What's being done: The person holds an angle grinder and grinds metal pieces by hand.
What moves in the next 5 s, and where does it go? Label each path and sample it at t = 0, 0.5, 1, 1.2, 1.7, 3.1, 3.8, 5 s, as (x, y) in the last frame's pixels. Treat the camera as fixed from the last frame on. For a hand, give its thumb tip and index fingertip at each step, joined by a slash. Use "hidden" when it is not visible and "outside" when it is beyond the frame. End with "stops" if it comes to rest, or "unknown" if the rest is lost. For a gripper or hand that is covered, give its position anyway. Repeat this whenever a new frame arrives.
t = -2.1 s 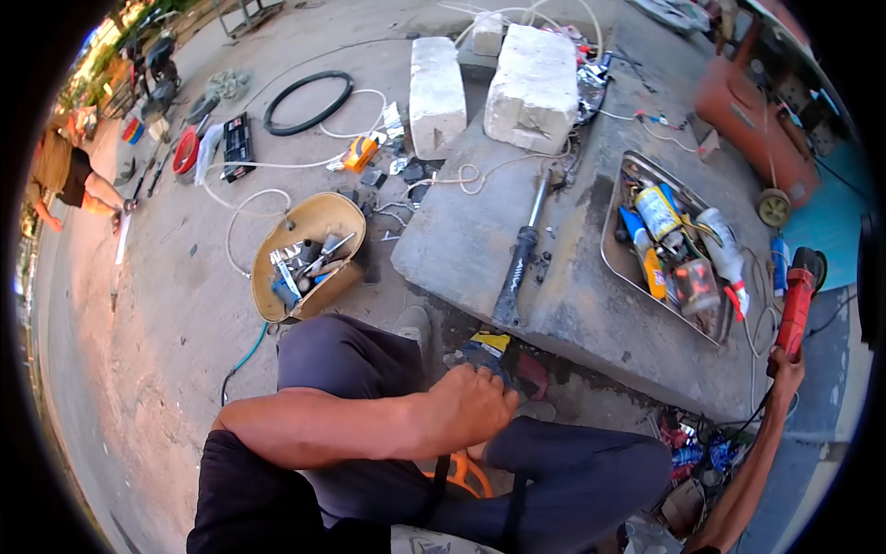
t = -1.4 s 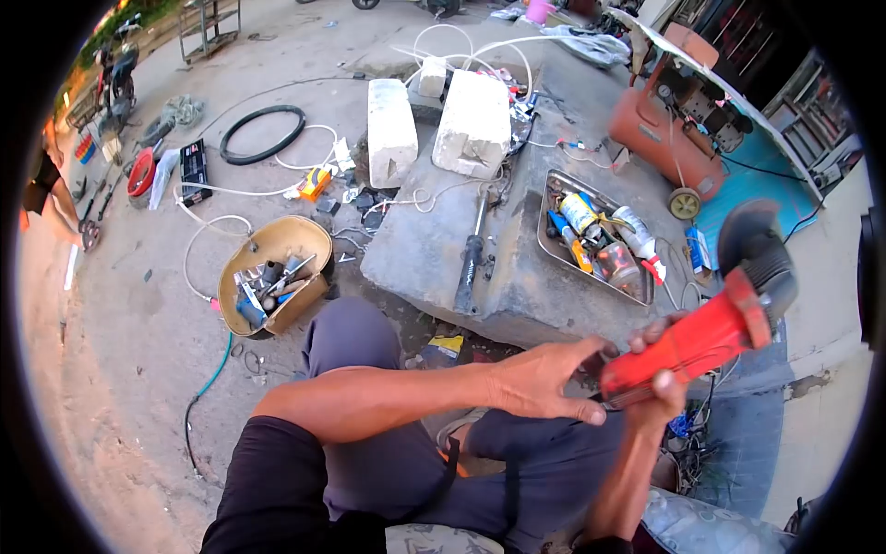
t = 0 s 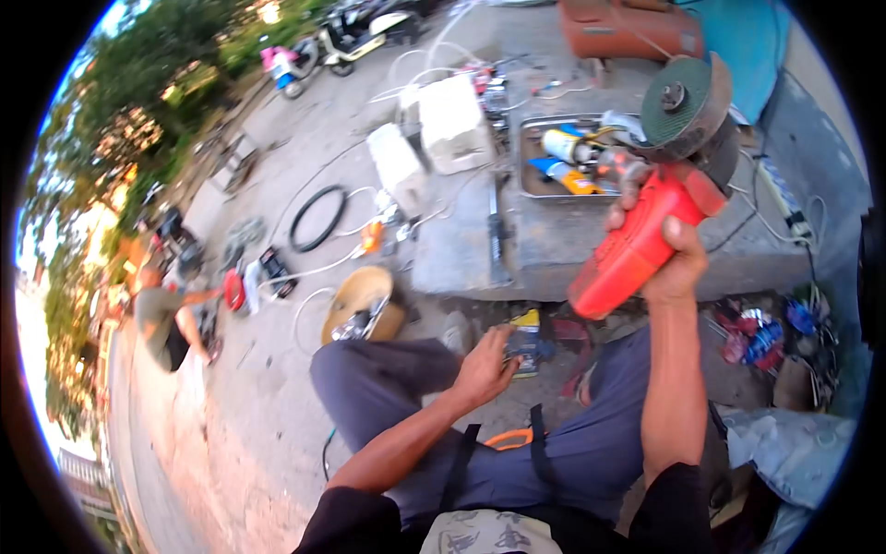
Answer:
red angle grinder: (656, 208) (644, 221) (614, 242) (610, 243) (601, 255) (582, 262) (593, 256) (570, 271)
dark shock absorber with chrome rod: (496, 229) (496, 229) (496, 229) (492, 234) (489, 254) (504, 269) (508, 264) (464, 258)
left hand: (513, 355)/(509, 328) (512, 384)/(505, 366) (508, 267)/(485, 262) (496, 267)/(503, 271) (499, 295)/(499, 298) (523, 303)/(522, 307) (517, 306)/(511, 308) (470, 300)/(451, 289)
right hand: (675, 223)/(640, 170) (655, 235)/(618, 186) (626, 245)/(602, 231) (620, 244)/(597, 234) (613, 251)/(589, 237) (583, 255)/(572, 248) (597, 253)/(583, 245) (573, 260)/(561, 258)

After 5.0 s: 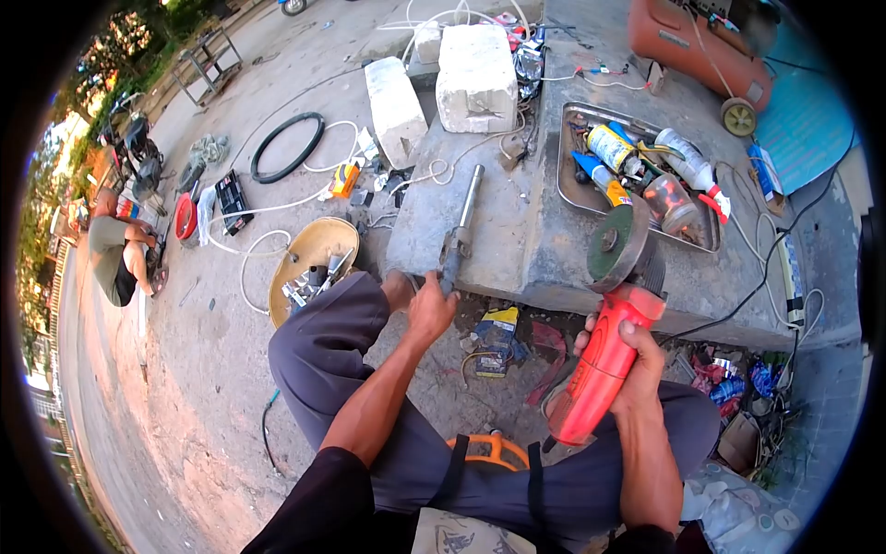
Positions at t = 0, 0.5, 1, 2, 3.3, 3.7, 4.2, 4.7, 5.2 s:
red angle grinder: (615, 330) (605, 331) (600, 329) (595, 334) (636, 323) (635, 329) (634, 336) stops
dark shock absorber with chrome rod: (457, 242) (455, 243) (466, 250) (510, 264) stops
left hand: (456, 295)/(434, 276) (458, 290)/(443, 277) (474, 298)/(464, 293) (514, 318)/(504, 309) (556, 405)/(564, 347) (556, 413)/(564, 350) (569, 410)/(588, 376) stops
right hand: (627, 324)/(603, 306) (616, 321)/(596, 304) (602, 325)/(588, 310) (599, 323)/(581, 317) (678, 299)/(641, 281) (676, 298)/(639, 286) (670, 304)/(642, 294) (665, 308)/(640, 295) unknown

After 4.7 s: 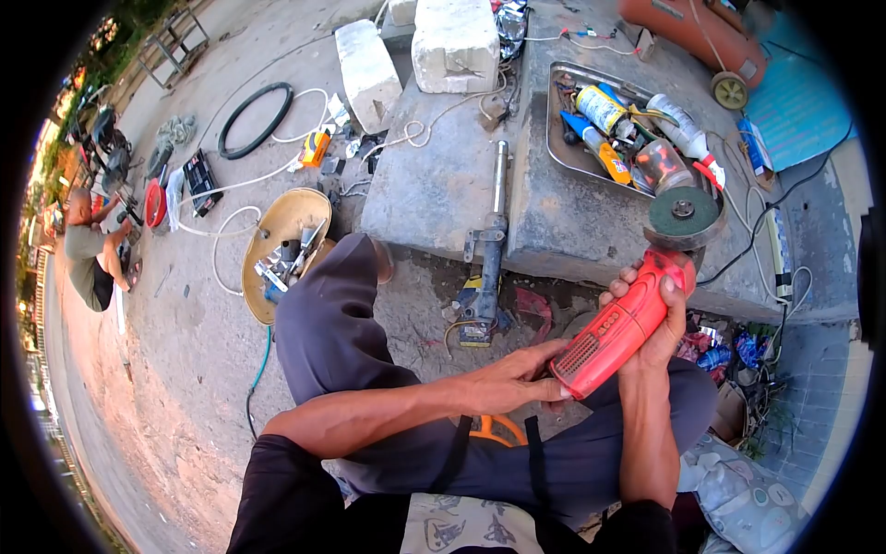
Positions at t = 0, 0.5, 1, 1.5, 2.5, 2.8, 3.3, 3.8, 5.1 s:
red angle grinder: (637, 310) (636, 310) (636, 311) (658, 304) (649, 307) (636, 312) (620, 308) (611, 309) (594, 313)
dark shock absorber with chrome rod: (494, 234) (494, 234) (494, 234) (496, 239) (468, 244) (465, 242) (468, 250) stops
left hand: (573, 390)/(587, 352) (574, 392)/(589, 354) (574, 392)/(590, 352) (514, 312)/(497, 282) (479, 294)/(480, 293) (463, 300)/(472, 297) (472, 310)/(469, 304) stops

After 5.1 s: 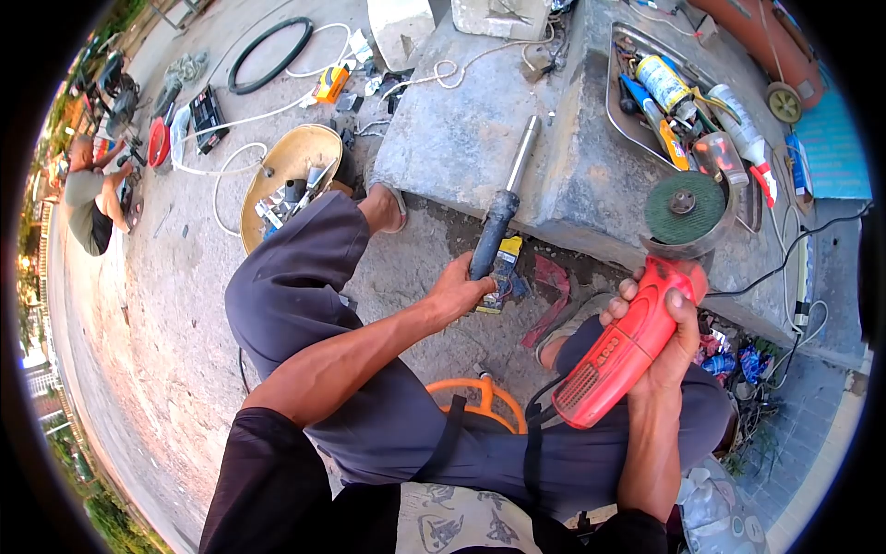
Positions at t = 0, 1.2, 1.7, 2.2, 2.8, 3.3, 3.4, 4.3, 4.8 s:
red angle grinder: (641, 316) (618, 317) (612, 318) (612, 315) (652, 329) (645, 333) (656, 334) (617, 362) (568, 372)
dark shock absorber with chrome rod: (501, 215) (501, 215) (502, 216) (501, 215) (427, 257) (440, 260) (447, 244) (447, 235) (446, 233)
left hand: (495, 283)/(487, 274) (494, 285)/(487, 275) (496, 286)/(489, 275) (495, 285)/(484, 276) (382, 321)/(368, 297) (422, 237)/(431, 224) (444, 224)/(450, 213) (464, 186)/(449, 159) (462, 190)/(452, 154)
right hand: (678, 293)/(641, 272) (640, 297)/(610, 279) (631, 298)/(603, 284) (628, 295)/(600, 284) (679, 311)/(642, 290) (667, 316)/(633, 295) (674, 322)/(641, 298) (629, 356)/(611, 332) (567, 390)/(579, 347)

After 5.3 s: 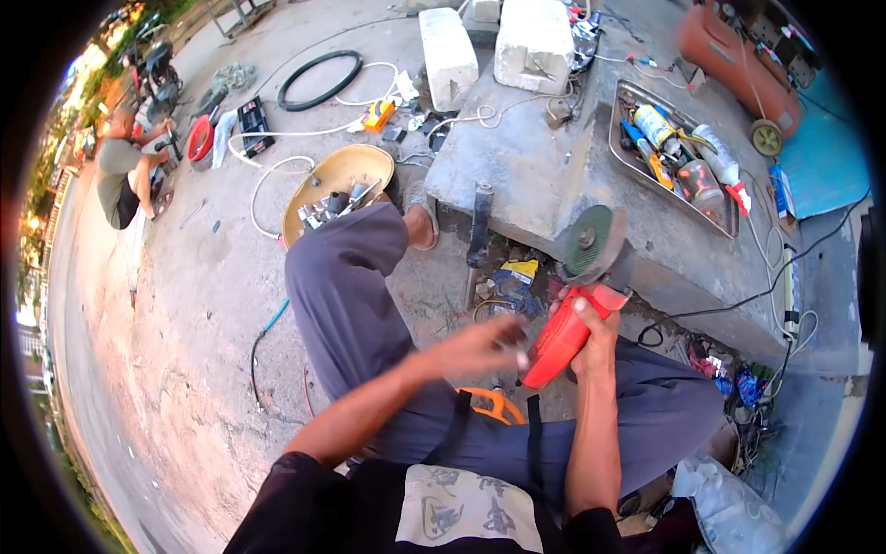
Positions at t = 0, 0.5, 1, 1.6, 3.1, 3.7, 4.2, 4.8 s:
red angle grinder: (579, 307) (602, 321) (585, 313) (542, 298) (520, 308) (517, 302) stops
left hand: (523, 361)/(525, 330) (531, 384)/(541, 352) (534, 384)/(545, 356) (488, 183)/(474, 171) (492, 209)/(487, 191) stops
right hand: (576, 301)/(576, 284) (631, 307)/(614, 285) (581, 304)/(584, 285) (529, 297)/(532, 285) (509, 309)/(509, 304) (506, 300)/(507, 299) stops

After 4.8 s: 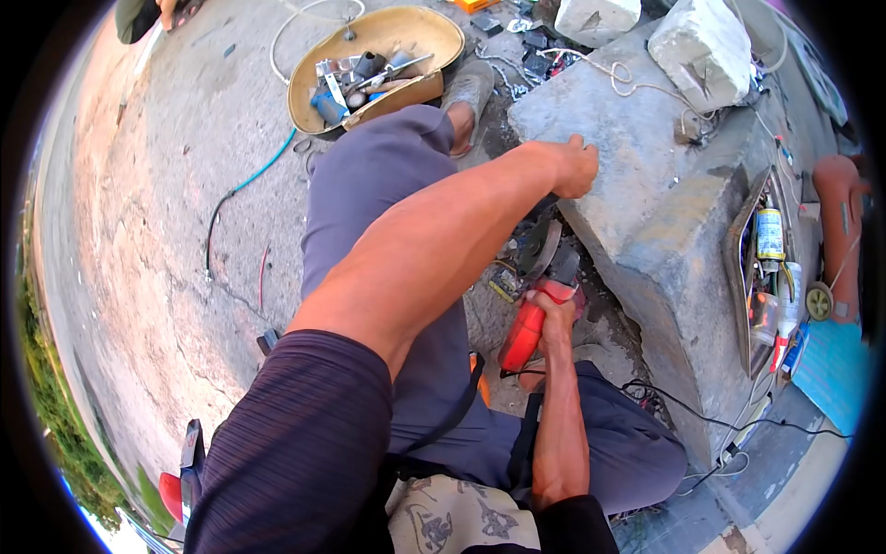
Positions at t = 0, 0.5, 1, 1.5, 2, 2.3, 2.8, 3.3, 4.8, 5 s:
left hand: (586, 188)/(578, 161) (587, 185)/(577, 158) (585, 189)/(577, 161) (576, 188)/(566, 178) (571, 188)/(564, 177) (572, 192)/(561, 170) (586, 190)/(577, 162) (581, 191)/(577, 162) (589, 188)/(587, 158) (591, 188)/(587, 160)

